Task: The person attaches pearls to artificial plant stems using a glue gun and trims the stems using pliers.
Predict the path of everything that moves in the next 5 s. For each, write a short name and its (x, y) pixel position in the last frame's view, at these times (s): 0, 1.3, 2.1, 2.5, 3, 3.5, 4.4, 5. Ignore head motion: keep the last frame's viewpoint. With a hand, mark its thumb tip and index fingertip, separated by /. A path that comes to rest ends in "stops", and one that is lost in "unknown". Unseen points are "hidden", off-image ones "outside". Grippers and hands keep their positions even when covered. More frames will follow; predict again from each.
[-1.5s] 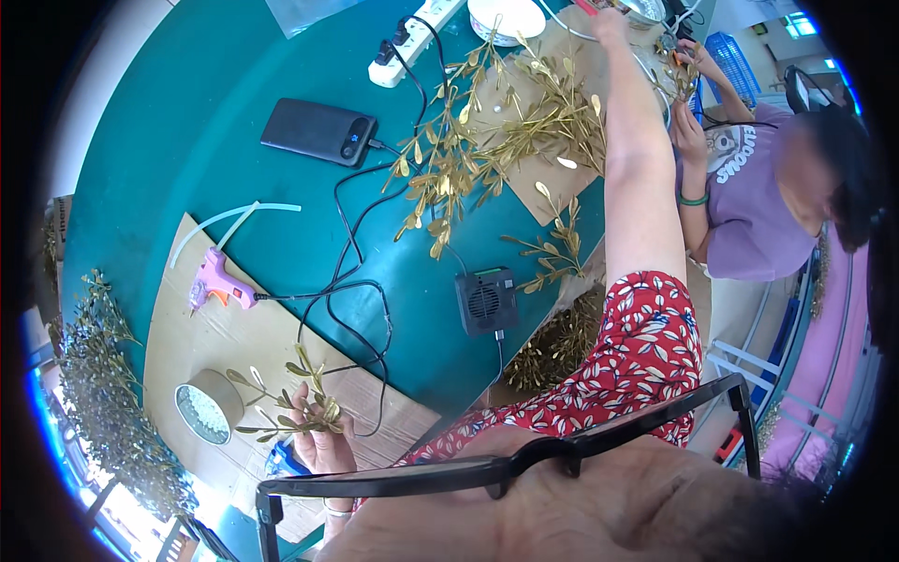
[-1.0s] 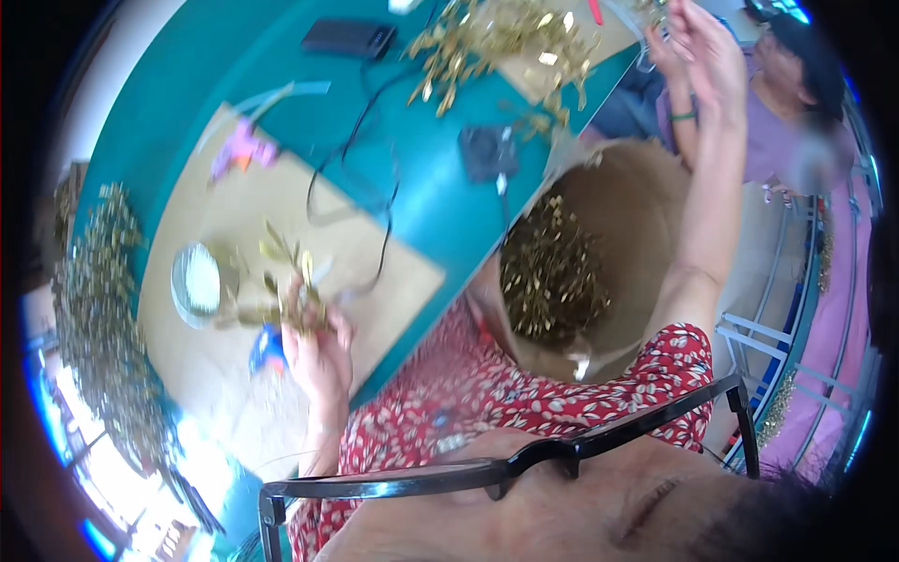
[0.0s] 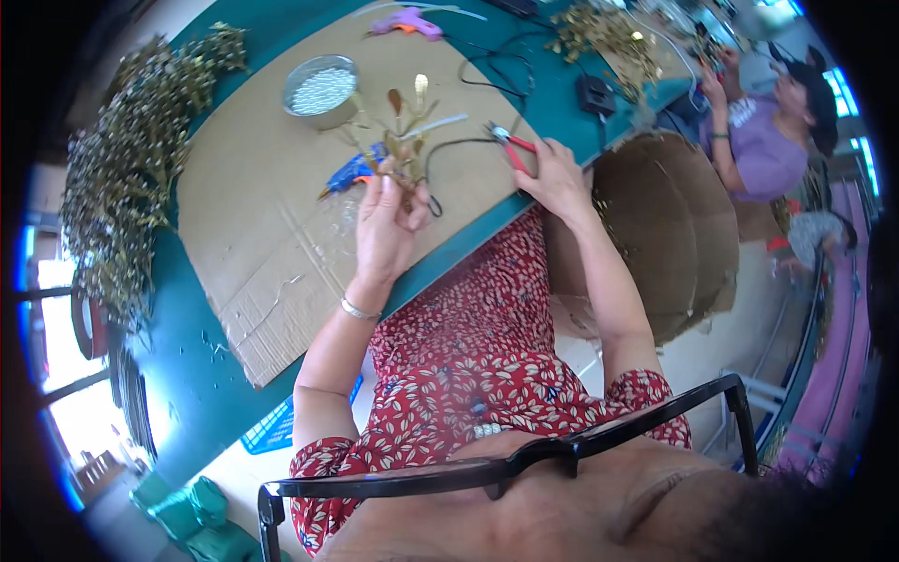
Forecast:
gold leafy artificial sprig: (395, 140) (394, 166) (425, 171) (429, 175) (433, 180) (430, 184) (447, 189) (453, 181)
red-handled cutting pliers: (511, 146) (447, 223) (525, 213) (529, 216) (533, 220) (518, 223) (546, 233) (553, 230)
left hand: (390, 179)/(404, 156) (406, 195)/(391, 171) (433, 203)/(412, 175) (442, 205)/(410, 179) (446, 207)/(416, 181) (443, 211)/(410, 186) (433, 213)/(467, 193) (441, 213)/(462, 188)
right hand: (518, 178)/(539, 142) (450, 248)/(453, 219) (526, 246)/(535, 210) (530, 250)/(539, 214) (532, 255)/(539, 219) (521, 259)/(499, 241) (551, 269)/(545, 235) (558, 267)/(553, 232)

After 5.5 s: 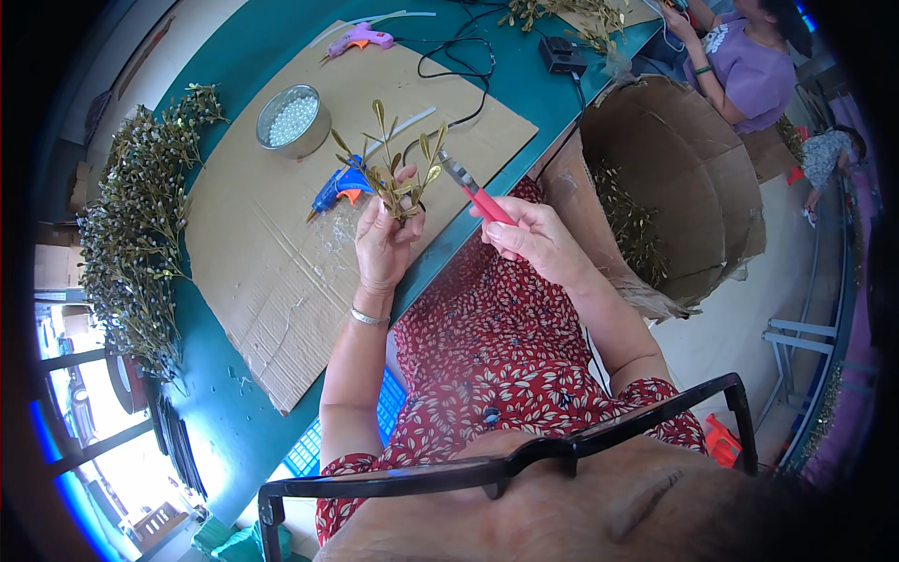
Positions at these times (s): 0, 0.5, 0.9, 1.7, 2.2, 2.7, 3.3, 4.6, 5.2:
gold leafy artificial sprig: (392, 170) (390, 165) (376, 163) (393, 156) (394, 167) (413, 173) (412, 158) (449, 147) (476, 136)
red-handled cutting pliers: (479, 197) (459, 195) (478, 198) (490, 172) (480, 186) (517, 194) (461, 228) (488, 205) (514, 195)
left hand: (383, 199)/(407, 189) (410, 208)/(376, 174) (359, 200)/(389, 176) (363, 189)/(410, 163) (357, 198)/(392, 174) (363, 199)/(380, 173) (407, 204)/(382, 176) (445, 197)/(417, 166) (467, 190)/(443, 159)
right hand: (491, 231)/(474, 216) (467, 228)/(455, 217) (483, 239)/(484, 213) (498, 205)/(497, 182) (494, 217)/(473, 211) (522, 231)/(505, 211) (467, 268)/(467, 231) (500, 245)/(510, 203) (520, 236)/(532, 200)

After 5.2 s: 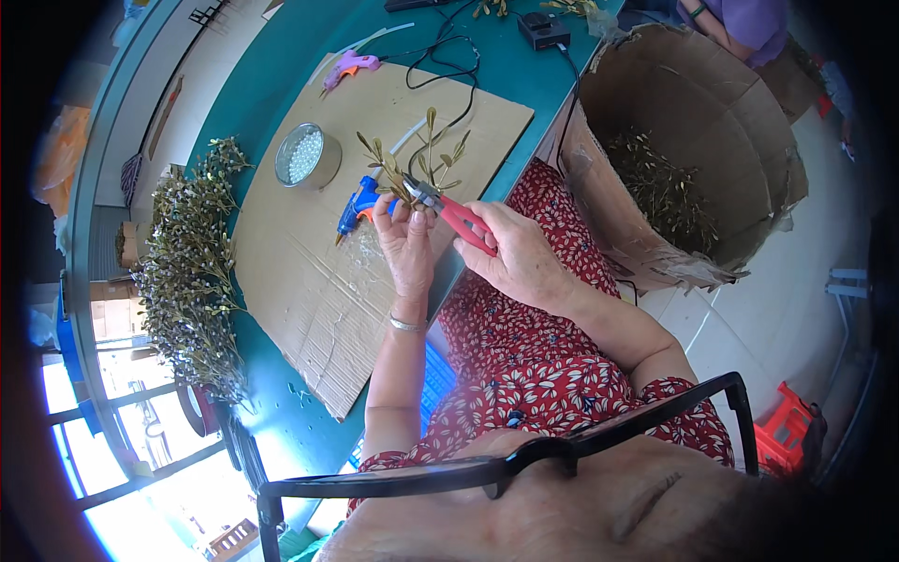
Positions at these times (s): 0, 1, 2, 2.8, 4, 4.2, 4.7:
gold leafy artificial sprig: (417, 162) (387, 192) (382, 199) (357, 214) (353, 213) stops
red-handled cutting pliers: (449, 211) (420, 247) (413, 245) (410, 264) (413, 252) (414, 248) (411, 243)
left hand: (421, 213)/(393, 192) (384, 233)/(373, 216) (382, 236)/(382, 209) (365, 246)/(356, 226) (373, 243)/(348, 236) stops
right hand: (463, 247)/(470, 210) (426, 281)/(431, 248) (420, 278)/(419, 257) (415, 296)/(417, 266) (417, 278)/(424, 254) stops

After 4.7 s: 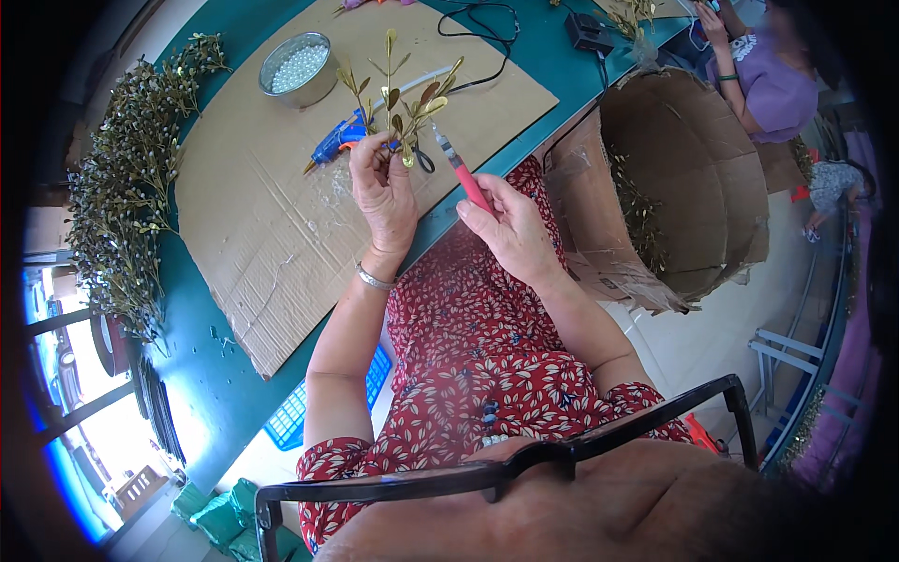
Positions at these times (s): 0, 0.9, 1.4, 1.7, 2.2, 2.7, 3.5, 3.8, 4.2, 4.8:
gold leafy artificial sprig: (396, 107) (394, 104) (408, 112) (407, 114) (381, 89) (231, 169) (212, 225) (245, 199) (248, 194) (259, 191)
red-handled cutting pliers: (462, 171) (482, 171) (466, 182) (460, 179) (493, 161) (523, 49) (456, 76) (429, 89) stops
blue glue gun: (341, 135) (341, 135) (341, 135) (341, 135) (341, 135) (341, 135) (330, 115) (341, 176) (332, 183) (325, 187)
left hand: (400, 154)/(384, 135) (396, 150)/(384, 131) (402, 157)/(395, 139) (402, 158)/(394, 139) (394, 141)/(369, 118) (236, 206)/(244, 180) (210, 248)/(223, 227) (237, 228)/(248, 208) (243, 224)/(254, 208) (252, 223)/(263, 203)
right hand: (462, 209)/(464, 192) (481, 203)/(476, 194) (470, 218)/(465, 205) (464, 213)/(455, 199) (510, 188)/(499, 171) (510, 61)/(541, 56) (284, 203)/(288, 159) (316, 227)/(311, 209) (315, 222)/(316, 220) (321, 216)/(323, 219)

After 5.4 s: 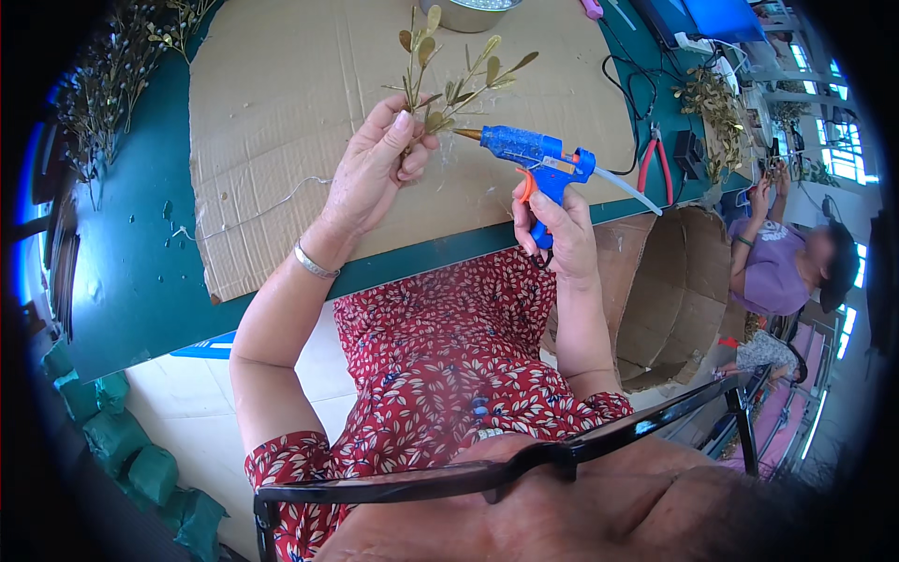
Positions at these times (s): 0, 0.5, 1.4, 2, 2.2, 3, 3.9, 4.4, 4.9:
gold leafy artificial sprig: (445, 81) (312, 49) (321, 75) (337, 56) (363, 62) (408, 69) (409, 64) (379, 78) (407, 82)
blue glue gun: (537, 155) (531, 102) (490, 118) (490, 118) (490, 118) (490, 118) (490, 118) (500, 116) (568, 138)
white pearl bead: hidden hidden hidden (465, 26) (457, 100) (437, 113) (427, 109) (397, 114) (396, 137)
left hand: (400, 114)/(427, 100) (293, 87)/(326, 59) (303, 92)/(334, 72) (303, 100)/(338, 72) (329, 105)/(360, 78) (372, 109)/(393, 83) (376, 105)/(392, 82) (350, 105)/(387, 91) (369, 114)/(417, 102)
right hand: (539, 196)/(519, 188) (553, 122)/(538, 117) outside (458, 38)/(461, 28) (453, 113)/(459, 93) (441, 123)/(452, 109) (433, 122)/(438, 104) (519, 141)/(538, 126) (576, 192)/(553, 162)

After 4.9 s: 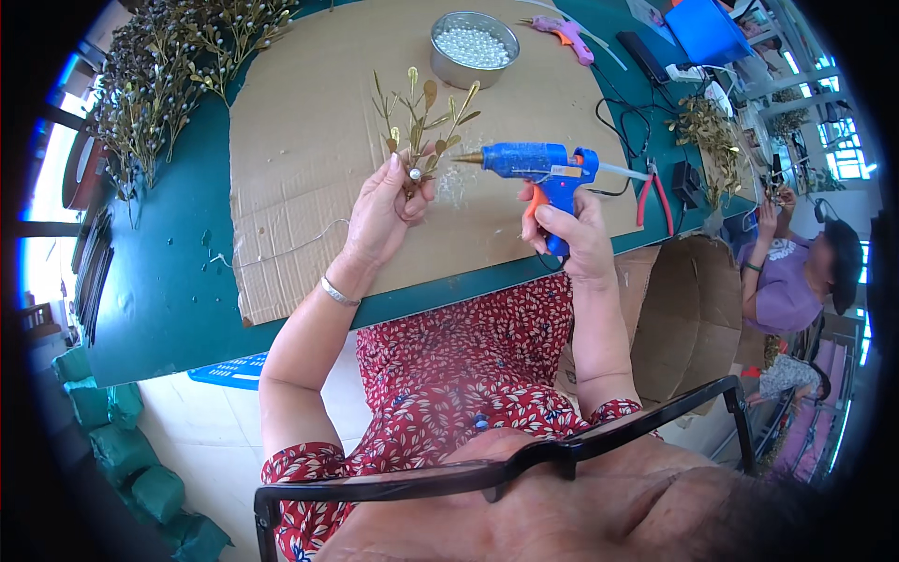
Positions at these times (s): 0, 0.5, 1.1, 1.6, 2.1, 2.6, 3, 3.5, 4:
gold leafy artificial sprig: (421, 132) (435, 132) (435, 136) (433, 136) (433, 135) (433, 135) (433, 135) (437, 131) (369, 118)
blue glue gun: (542, 169) (536, 155) (533, 157) (532, 157) (534, 156) (533, 156) (529, 154) (548, 156) (508, 155)
white pearl bead: (414, 174) (427, 175) (424, 178) (425, 179) (426, 178) (426, 178) (427, 177) (428, 173) (374, 153)
right hand: (545, 207)/(529, 188) (534, 195)/(522, 183) (529, 192)/(522, 194) (528, 191)/(521, 191) (531, 191)/(523, 191) (531, 189)/(523, 191) (527, 189)/(520, 191) (568, 180)/(540, 183) (523, 164)/(526, 166)

